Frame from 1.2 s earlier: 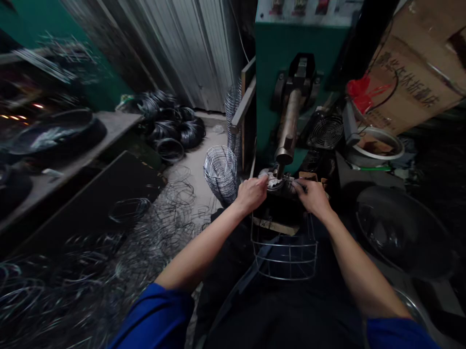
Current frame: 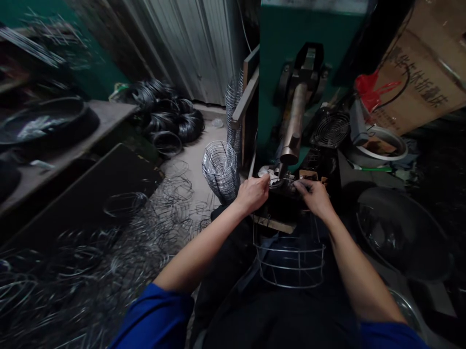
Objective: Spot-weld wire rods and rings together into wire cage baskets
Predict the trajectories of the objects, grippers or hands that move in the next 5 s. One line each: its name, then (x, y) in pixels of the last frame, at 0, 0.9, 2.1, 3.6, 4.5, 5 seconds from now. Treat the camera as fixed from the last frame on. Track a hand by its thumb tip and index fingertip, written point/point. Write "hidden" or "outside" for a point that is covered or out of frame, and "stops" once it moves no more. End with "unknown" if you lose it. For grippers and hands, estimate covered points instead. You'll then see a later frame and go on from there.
wire cage basket frame: (288, 242) (277, 227) (268, 214) (259, 189) (275, 236) (285, 254)
left hand: (267, 183)/(268, 185) (268, 245)/(262, 233) (265, 237)/(254, 221) (257, 208)/(245, 192) (256, 250)/(248, 235) (271, 285)/(277, 279)
right hand: (295, 183)/(292, 185) (353, 231)/(344, 224) (359, 236)/(350, 234) (282, 185)/(281, 183) (350, 213)/(348, 215) (378, 309)/(381, 320)

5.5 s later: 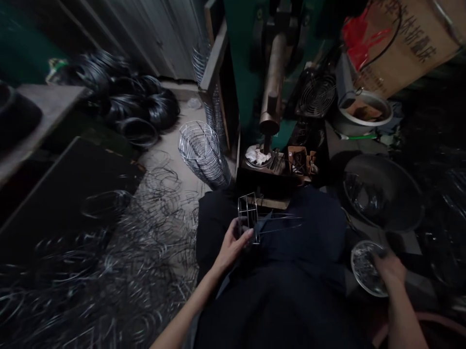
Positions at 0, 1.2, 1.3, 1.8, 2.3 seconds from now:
wire cage basket frame: (260, 220) (242, 171) (241, 168) (241, 164) (242, 163)
left hand: (253, 229)/(248, 219) (232, 176)/(227, 170) (230, 173)/(226, 167) (229, 167)/(224, 162) (228, 162)/(224, 160)
right hand: (370, 243)/(378, 253) (273, 170)/(265, 167) (272, 167)/(264, 163) (269, 162)/(261, 158) (274, 158)/(270, 159)

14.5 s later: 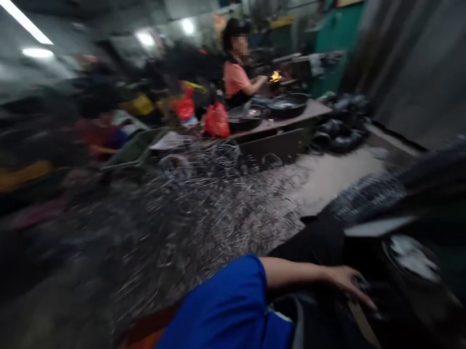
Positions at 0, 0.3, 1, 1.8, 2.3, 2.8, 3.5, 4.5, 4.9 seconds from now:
wire cage basket frame: hidden (383, 284) (430, 300) outside outside outside outside outside outside
left hand: (374, 308)/(370, 295) (386, 290)/(375, 276) (425, 309)/(412, 280) (458, 292)/(432, 262) outside/(444, 260) outside/(454, 261) outside/(456, 263) outside/(452, 264) outside/(460, 266)

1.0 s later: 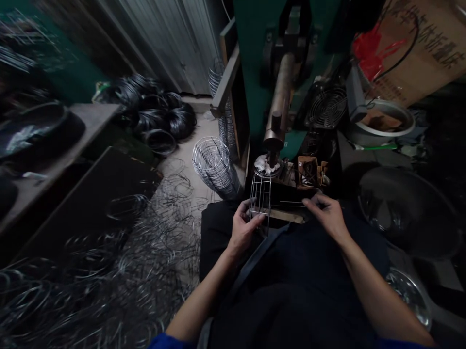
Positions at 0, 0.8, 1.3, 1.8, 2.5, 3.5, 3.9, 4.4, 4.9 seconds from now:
wire cage basket frame: (264, 204) (264, 181) (265, 174) (267, 171) (267, 170) (269, 175) (269, 171) (264, 171) (265, 190)
thin wire rod: (293, 203) (277, 182) (279, 174) (281, 170) (280, 167) hidden hidden hidden hidden
left hand: (263, 215)/(255, 200) (261, 190)/(251, 180) (263, 180)/(253, 173) (264, 177)/(254, 170) (265, 175)/(256, 169) (267, 179)/(257, 170) (267, 178)/(258, 169) (264, 182)/(253, 172) (258, 203)/(247, 191)
right hand: (304, 201)/(315, 212) (288, 177)/(300, 187) (289, 168)/(299, 177) (290, 166)/(300, 174) (291, 164)/(302, 173) (367, 219)/(372, 218) (371, 212)/(375, 214) (437, 209)/(432, 215) (314, 175)/(325, 186)

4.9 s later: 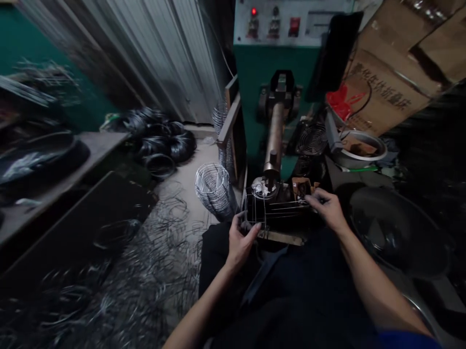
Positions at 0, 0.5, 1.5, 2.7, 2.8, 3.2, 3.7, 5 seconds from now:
wire cage basket frame: (265, 212) (260, 208) (270, 204) (263, 244) (265, 245) (265, 216) (268, 204) (270, 199)
thin wire rod: (287, 203) (278, 200) (284, 194) hidden hidden hidden hidden hidden
left hand: (259, 225)/(248, 214) (256, 220)/(247, 210) (264, 212)/(254, 204) (250, 262)/(251, 238) (253, 261)/(253, 248) (257, 233)/(252, 223) (260, 218)/(254, 207) (265, 212)/(256, 201)
right hand: (306, 198)/(317, 207) (290, 197)/(304, 204) (297, 190)/(309, 198) (298, 244)/(294, 235) (299, 246)/(297, 240) (299, 205)/(310, 214) (297, 194)/(308, 200) (292, 196)/(296, 202)

